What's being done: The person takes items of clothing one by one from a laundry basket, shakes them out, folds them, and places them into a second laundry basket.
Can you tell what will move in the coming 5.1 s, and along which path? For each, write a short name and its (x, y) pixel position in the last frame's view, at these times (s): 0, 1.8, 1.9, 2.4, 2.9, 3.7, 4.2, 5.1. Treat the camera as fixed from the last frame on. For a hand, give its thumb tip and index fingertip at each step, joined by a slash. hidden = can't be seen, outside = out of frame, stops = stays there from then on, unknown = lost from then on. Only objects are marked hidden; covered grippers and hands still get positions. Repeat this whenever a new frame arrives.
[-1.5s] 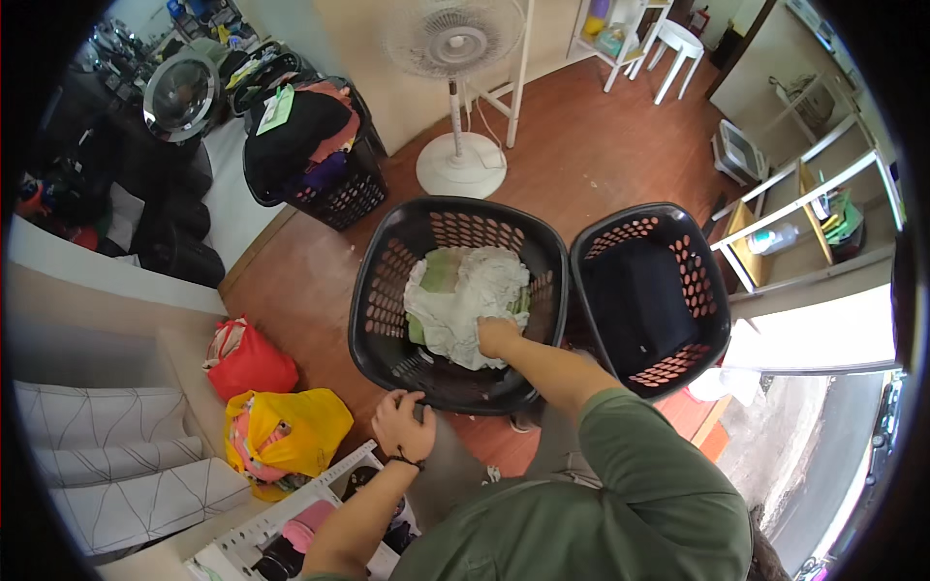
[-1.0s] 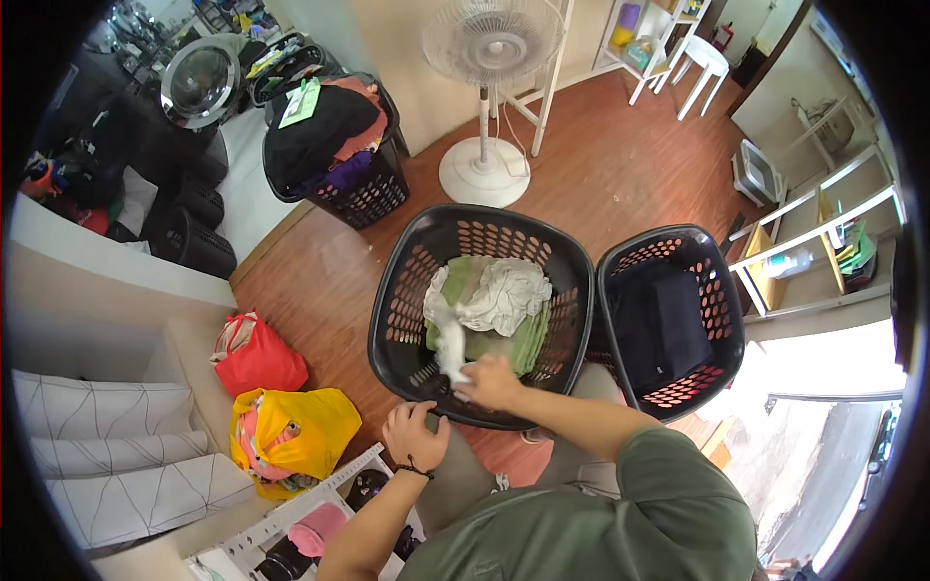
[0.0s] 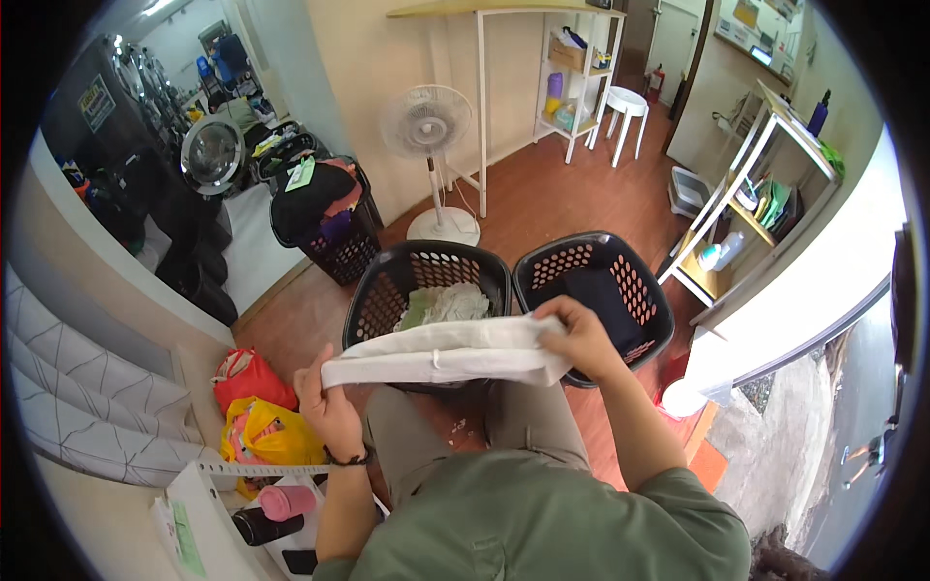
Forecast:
white garment: (448, 353) (508, 394) (506, 398) (520, 345) (491, 387) (604, 284) (593, 316) (593, 316)
left hand: (332, 372)/(327, 351) (419, 383)/(440, 379) (428, 387)/(436, 382) (365, 361)/(364, 350) (461, 370)/(450, 357) (576, 263)/(584, 244) (465, 324)/(468, 313) (455, 337)/(449, 341)
right hand: (540, 340)/(535, 318) (575, 378)/(564, 367) (575, 393)/(571, 383) (661, 340)/(680, 306) (555, 380)/(553, 372) (658, 311)/(663, 292) (511, 389)/(514, 367) (494, 392)/(490, 384)

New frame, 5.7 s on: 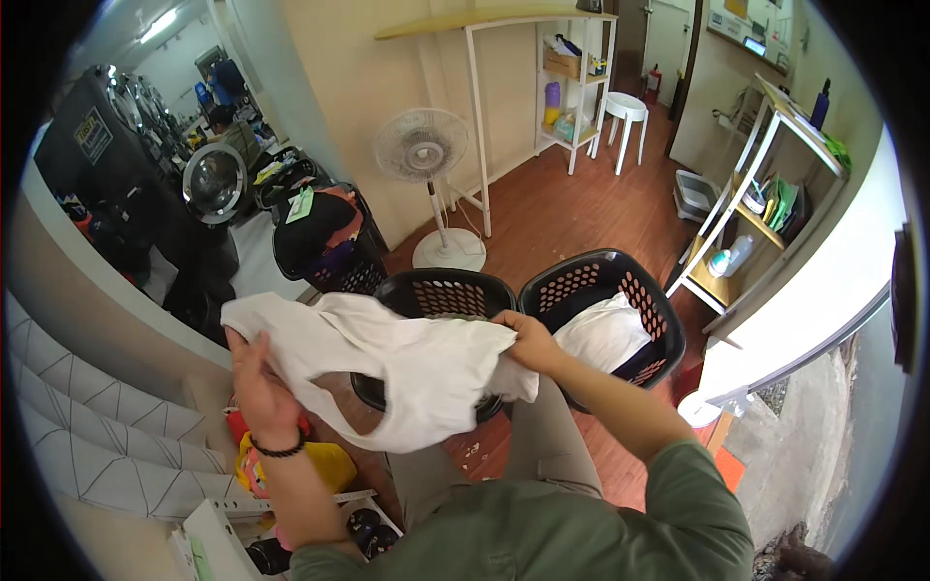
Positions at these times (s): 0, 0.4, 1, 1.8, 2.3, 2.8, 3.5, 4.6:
white tank top: (392, 363) (514, 401) (441, 428) (430, 308) (443, 294) (487, 401) (483, 359) (519, 404)
left hand: (247, 337)/(242, 310) (458, 441)/(434, 398) (407, 399)/(413, 394) (253, 319)/(260, 302) (240, 361)/(251, 344) (385, 397)/(416, 389) (333, 386)/(319, 362) (505, 405)/(507, 385)
right hand: (490, 350)/(483, 333) (490, 406)/(477, 395) (475, 402)/(455, 404) (596, 231)/(587, 211) (661, 213)/(652, 199) (564, 376)/(540, 387) (626, 318)/(625, 307) (516, 376)/(522, 360)

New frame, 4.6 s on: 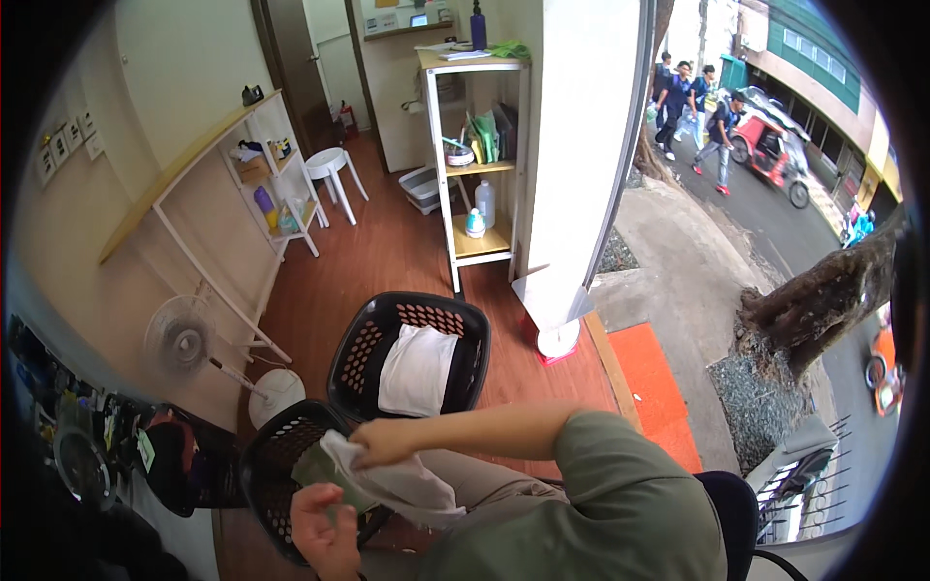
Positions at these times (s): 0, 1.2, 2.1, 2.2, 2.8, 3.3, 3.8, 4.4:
white tank top: (392, 479) (407, 368) stops
green striped towel: (323, 469) (323, 469) (339, 496) (342, 495) (289, 501) (269, 545) (316, 487) (242, 542)
black laundry basket: (312, 479) (318, 486) (356, 513) (356, 513) (325, 505) outside stops
left hand: (338, 508)/(323, 494) (385, 536)/(372, 523) (405, 491)/(398, 495) (410, 489)/(405, 494) (363, 494)/(360, 496) (241, 577)/(220, 562) outside (209, 546)/(205, 544)
right hand: (356, 469)/(356, 451) (415, 474)/(399, 450) (415, 474)/(399, 452) (417, 473)/(401, 452) (375, 492)/(355, 472) (224, 521)/(219, 516) (232, 425)/(219, 388) outside

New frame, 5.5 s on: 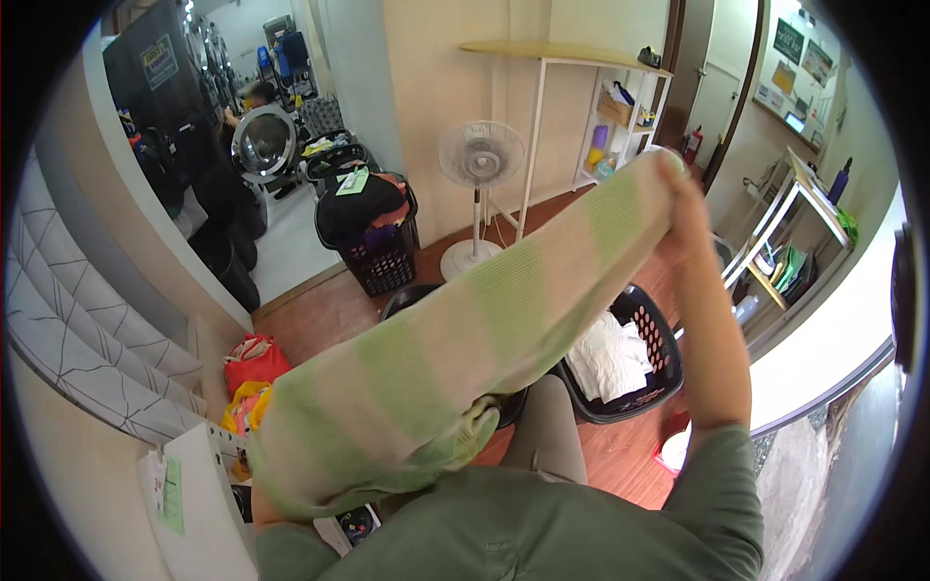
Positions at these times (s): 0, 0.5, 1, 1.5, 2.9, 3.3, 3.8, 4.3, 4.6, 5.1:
green striped towel: (458, 341) (463, 242) (471, 250) (476, 270) (487, 408) (473, 408) (466, 405) (484, 432) stops
left hand: (311, 356)/(340, 349) (152, 183)/(171, 160) (120, 146)/(125, 137) (104, 199)/(96, 168) (357, 498)/(354, 494) (361, 414)/(359, 420) (337, 399)/(338, 397) (352, 461)/(359, 459) (355, 456)/(365, 455) (347, 446)/(363, 444)
right hand: (660, 158)/(639, 166) (765, 70)/(741, 69) (753, 101)/(742, 108) (780, 90)/(767, 76) (624, 465)/(620, 464) (585, 398)/(591, 394) (571, 358)/(576, 356) (589, 427)/(596, 433) (581, 404)/(585, 406) (580, 385)/(571, 394)

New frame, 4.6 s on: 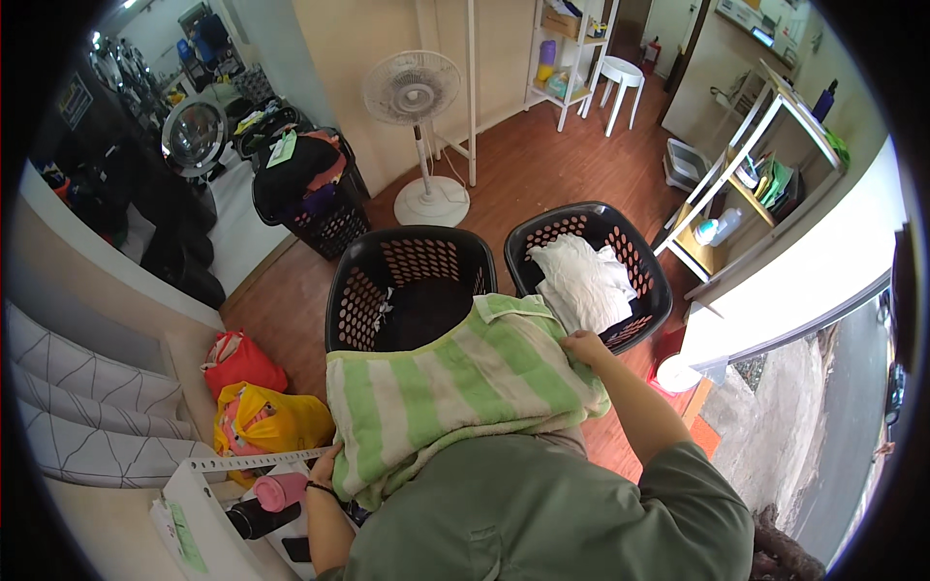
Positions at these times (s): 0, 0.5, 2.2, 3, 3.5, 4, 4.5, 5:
green striped towel: (462, 389) (461, 388) (372, 257) (440, 379) (449, 369) (510, 337) (536, 287) (588, 279)
left hand: (340, 443)/(349, 437) (328, 436)/(344, 429) (98, 413)/(89, 404) (322, 401)/(321, 407) (349, 377)/(351, 358) outside/(645, 562) unknown
right hand: (560, 341)/(564, 342) (554, 324)/(547, 333) (712, 172)/(715, 161) (533, 303)/(548, 282) (470, 418)/(463, 395) (541, 364)/(542, 366) (578, 274)/(591, 249) (590, 315)/(602, 306)

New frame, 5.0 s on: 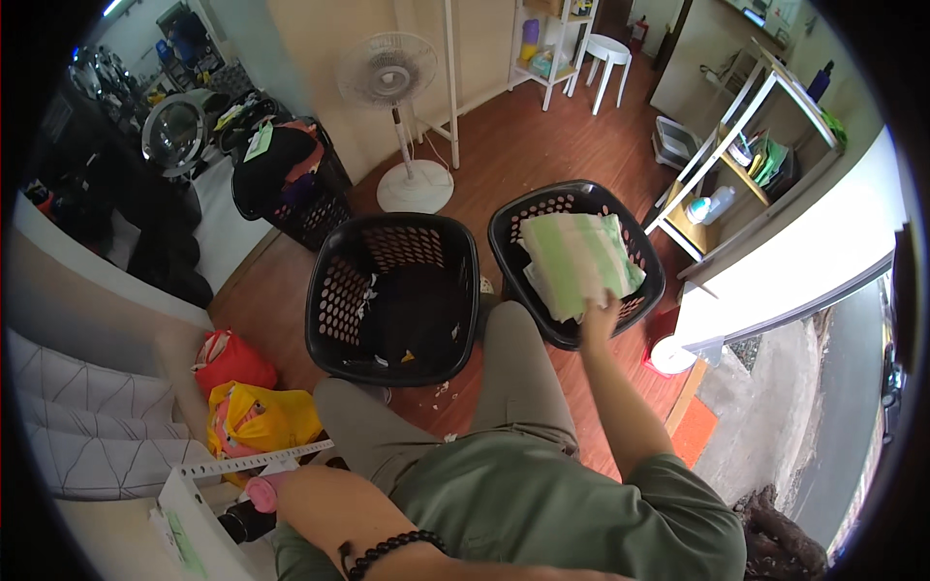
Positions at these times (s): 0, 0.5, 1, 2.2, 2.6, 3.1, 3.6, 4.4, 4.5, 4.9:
green striped towel: (580, 261) (582, 347) stops
dark shirt with yellow-orange panel: (410, 322) (410, 322) (402, 333) (389, 334) (418, 280) (354, 420) (325, 357) (382, 414) (365, 415) (386, 395)
black laundry basket: (394, 299) (393, 302) (393, 314) stops
left hand: outside (356, 401)/(379, 375) (360, 402)/(359, 393) (389, 383)/(387, 358) (219, 357)/(217, 317) (328, 407)/(343, 339) (288, 366)/(302, 304) (393, 440)/(410, 378) (361, 415)/(378, 362) (381, 384)/(373, 359)
right hand: (582, 299)/(595, 289) (436, 395)/(423, 377) (416, 369)/(426, 360) (437, 323)/(428, 320) (665, 190)/(663, 172) (437, 336)/(432, 297) (455, 227)/(442, 193) (384, 290)/(374, 276) (389, 300)/(377, 295) (400, 341)/(382, 338)

